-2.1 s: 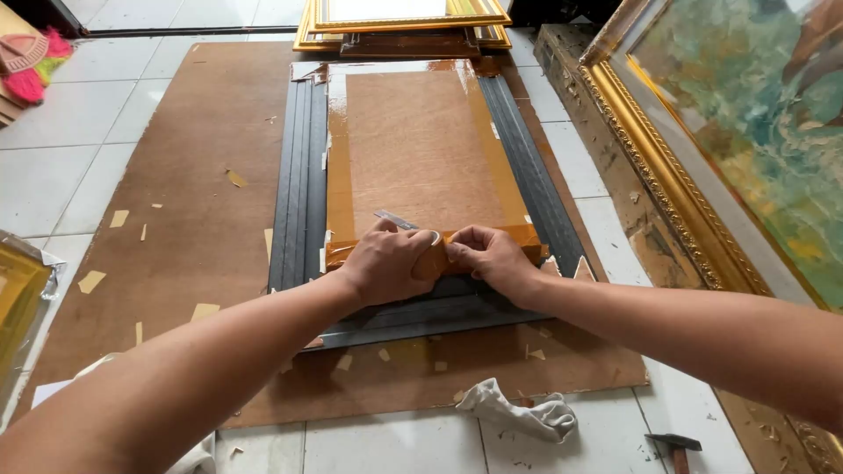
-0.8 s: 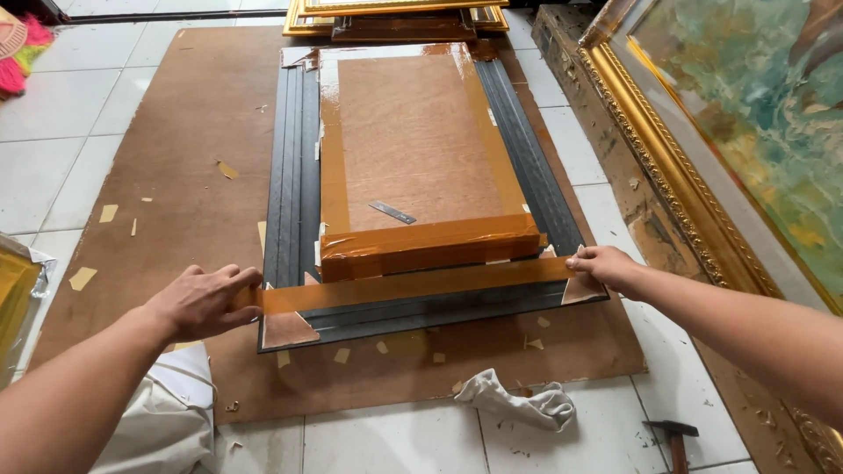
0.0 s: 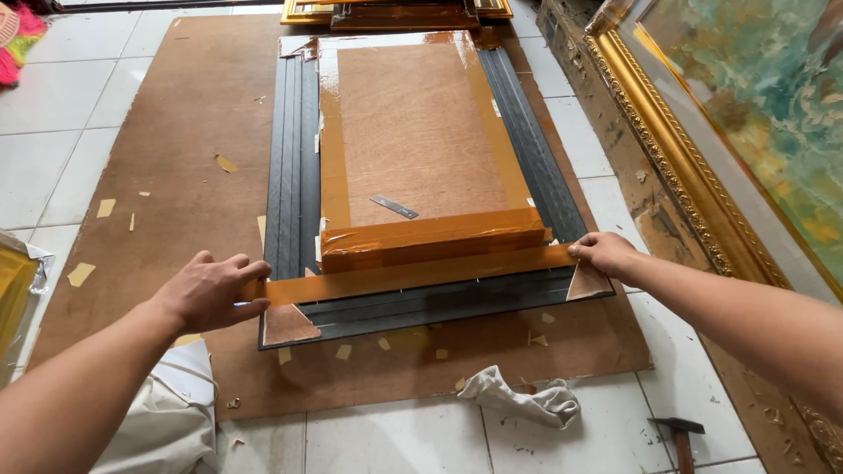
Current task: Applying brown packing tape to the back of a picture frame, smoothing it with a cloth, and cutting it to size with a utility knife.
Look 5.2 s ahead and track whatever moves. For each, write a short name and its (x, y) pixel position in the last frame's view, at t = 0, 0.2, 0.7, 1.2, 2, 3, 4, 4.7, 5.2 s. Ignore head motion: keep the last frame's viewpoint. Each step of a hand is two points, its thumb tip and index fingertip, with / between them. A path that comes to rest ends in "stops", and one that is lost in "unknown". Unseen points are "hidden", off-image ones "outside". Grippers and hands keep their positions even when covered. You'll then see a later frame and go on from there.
roll of brown packing tape: (248, 292) (249, 291) (249, 289) (250, 288) (252, 289) (258, 292) (263, 292) (228, 289) (254, 299)
white cloth rag: (522, 399) (522, 399) (522, 399) (522, 399) (522, 399) (522, 399) (543, 297) stops
left hand: (267, 305)/(263, 281) (268, 304)/(264, 280) (270, 303)/(265, 280) (269, 304)/(265, 279) (270, 305)/(266, 280) (272, 302)/(273, 278) (274, 302)/(276, 279) (247, 307)/(243, 277) (268, 309)/(267, 284)
right hand: (568, 251)/(572, 252) (567, 250)/(572, 250) (564, 252)/(569, 254) (567, 260)/(581, 221) (556, 278)/(545, 253) (502, 344)/(492, 323) (541, 273)/(532, 266) (543, 265)/(532, 260) (544, 270)/(545, 265)

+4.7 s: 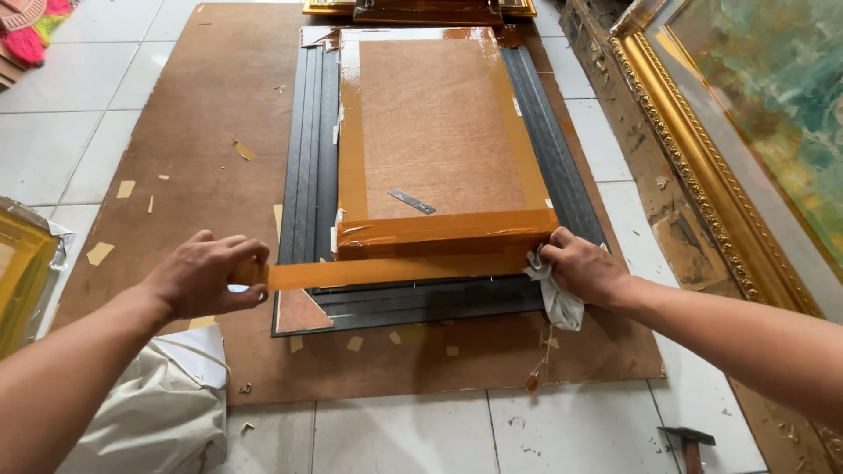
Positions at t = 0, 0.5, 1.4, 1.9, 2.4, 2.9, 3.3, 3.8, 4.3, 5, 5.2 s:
roll of brown packing tape: (245, 274) (269, 286) (287, 284) (236, 279) (232, 282) (248, 284) stops
white cloth rag: (557, 295) (557, 295) (482, 266) (329, 277) (563, 278) (469, 265) (542, 259) (573, 242) (589, 250) (440, 314) (365, 305)
left hand: (262, 293)/(259, 263) (282, 296)/(282, 272) (289, 295)/(285, 269) (292, 296)/(287, 269) (298, 300)/(301, 264) (378, 334)/(395, 284) (369, 333)/(394, 286) (367, 331)/(400, 285) (367, 332)/(399, 286) (345, 322)/(359, 293) (301, 270)/(298, 242)
right hand: (557, 266)/(547, 260) (558, 271)/(559, 266) (503, 299)/(484, 279) (370, 304)/(329, 282) (573, 279)/(561, 270) (505, 287)/(478, 276) (557, 295)/(546, 271) (591, 298)/(573, 250) (594, 290)/(585, 260) (427, 301)/(411, 274) (352, 301)/(340, 283)

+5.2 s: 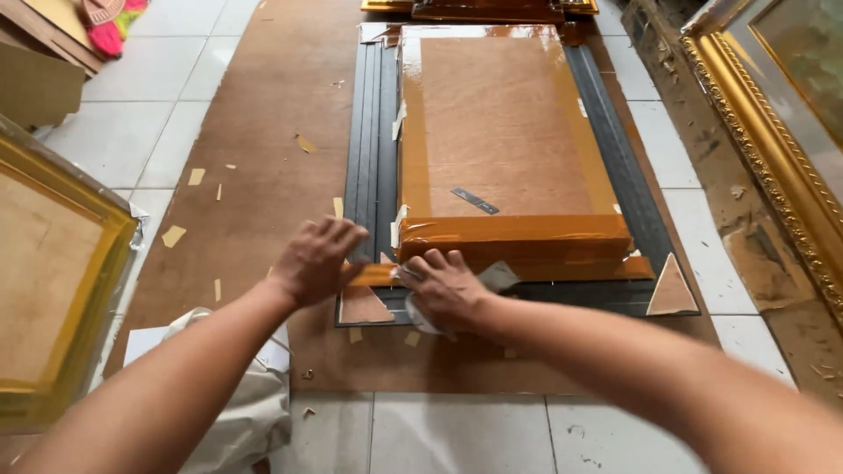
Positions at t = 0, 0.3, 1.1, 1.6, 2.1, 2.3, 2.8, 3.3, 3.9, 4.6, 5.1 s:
roll of brown packing tape: (315, 276) (317, 279) (304, 262) (318, 282) (318, 280) (316, 278) (315, 282) (315, 281) (291, 269) (293, 268) (300, 270)
white cloth rag: (421, 303) (426, 302) (617, 274) (428, 276) (380, 273) (374, 266) (356, 273) (346, 272) (496, 272) (392, 270) (568, 268)
left hand: (366, 265)/(365, 237) (341, 240)/(331, 224) (390, 246)/(370, 233) (353, 261)/(331, 252) (347, 261)/(333, 259) (349, 266)/(338, 252) (329, 266)/(328, 260) (333, 260)/(332, 260) (348, 264)/(343, 249) (351, 263)/(349, 244) (394, 268)/(392, 249)
right hand: (414, 299)/(402, 279) (428, 297)/(430, 290) (637, 259)/(638, 250) (403, 315)/(417, 270) (366, 318)/(376, 279) (376, 295)/(368, 267) (378, 312)/(346, 279) (364, 308)/(330, 281) (511, 305)/(506, 291) (409, 288)/(390, 271) (583, 273)/(580, 277)

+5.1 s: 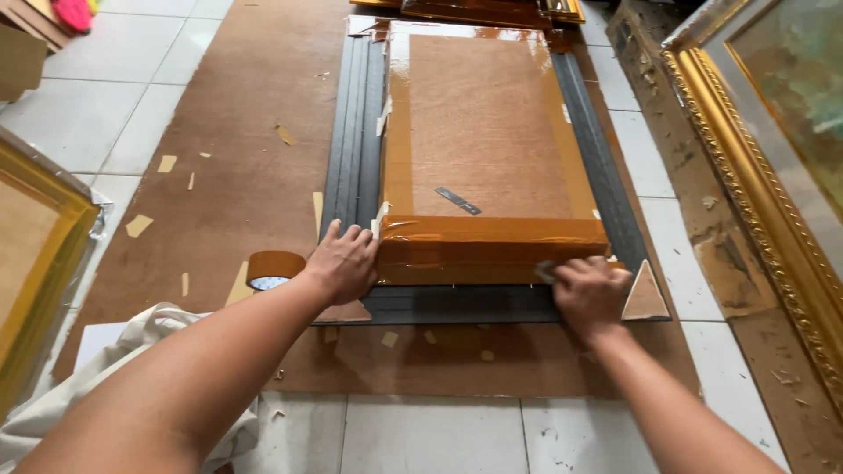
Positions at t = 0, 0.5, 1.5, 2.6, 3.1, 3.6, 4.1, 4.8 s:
roll of brown packing tape: (275, 271) (275, 271) (275, 284) (275, 280) (290, 266) (374, 230) (389, 210) (483, 191)
white cloth rag: (547, 273) (548, 266) (548, 266) (548, 266) (548, 266) (500, 250) (441, 190) (444, 179)
metal utility knife blade: (458, 200) (458, 200) hidden (315, 287) (422, 260) (545, 228) (485, 166) (497, 172)
left hand: (372, 268)/(371, 248) (354, 253)/(342, 237) (303, 261)/(299, 250) (302, 260)/(301, 253) (319, 261)/(293, 261) (395, 215)/(374, 225) (401, 205)/(386, 213) (476, 203)/(462, 201)
right hand: (561, 279)/(558, 282) (517, 223)/(529, 222) (344, 254)/(354, 257) (318, 298)/(322, 303) (481, 265)/(489, 269) (525, 243)/(524, 257) (480, 178)/(484, 160) (496, 195)/(492, 159)

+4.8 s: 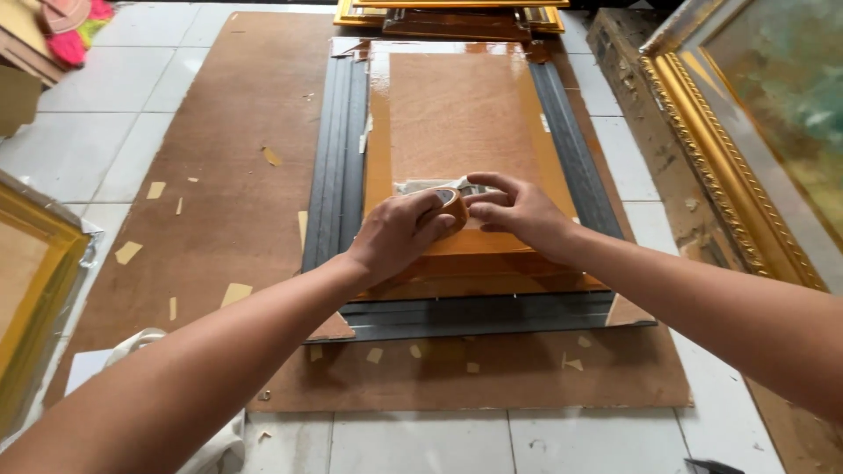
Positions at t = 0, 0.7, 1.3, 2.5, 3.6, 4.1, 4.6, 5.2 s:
roll of brown packing tape: (447, 209) (507, 231) (399, 286) (430, 294) stops
left hand: (451, 218)/(439, 216) (499, 258)/(507, 221) (386, 306)/(395, 269) (439, 315)/(442, 287) stops
right hand: (471, 209)/(467, 174) (570, 221)/(570, 202) (641, 269)/(653, 258) (641, 298)/(641, 292) (635, 291)/(649, 273) (634, 292)/(651, 272) (643, 303)/(647, 286) (673, 311)/(636, 277)

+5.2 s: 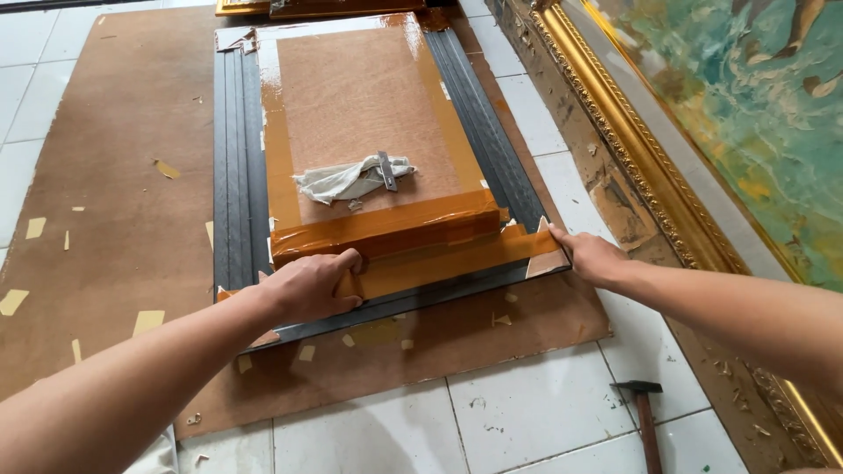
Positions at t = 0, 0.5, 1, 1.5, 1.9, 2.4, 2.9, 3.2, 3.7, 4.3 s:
white cloth rag: (350, 179) (350, 179) (350, 179) (327, 152) (420, 110) (587, 202) (560, 239) (563, 253) (546, 248) (539, 251)
right hand: (582, 253)/(548, 227) (597, 252)/(575, 261) (396, 175)/(388, 168) (341, 134)/(336, 133) (426, 74)/(419, 74) (566, 223)/(582, 211) (572, 259)/(556, 243) (581, 277)/(557, 258) (564, 266)/(543, 254) (559, 267)/(538, 256)

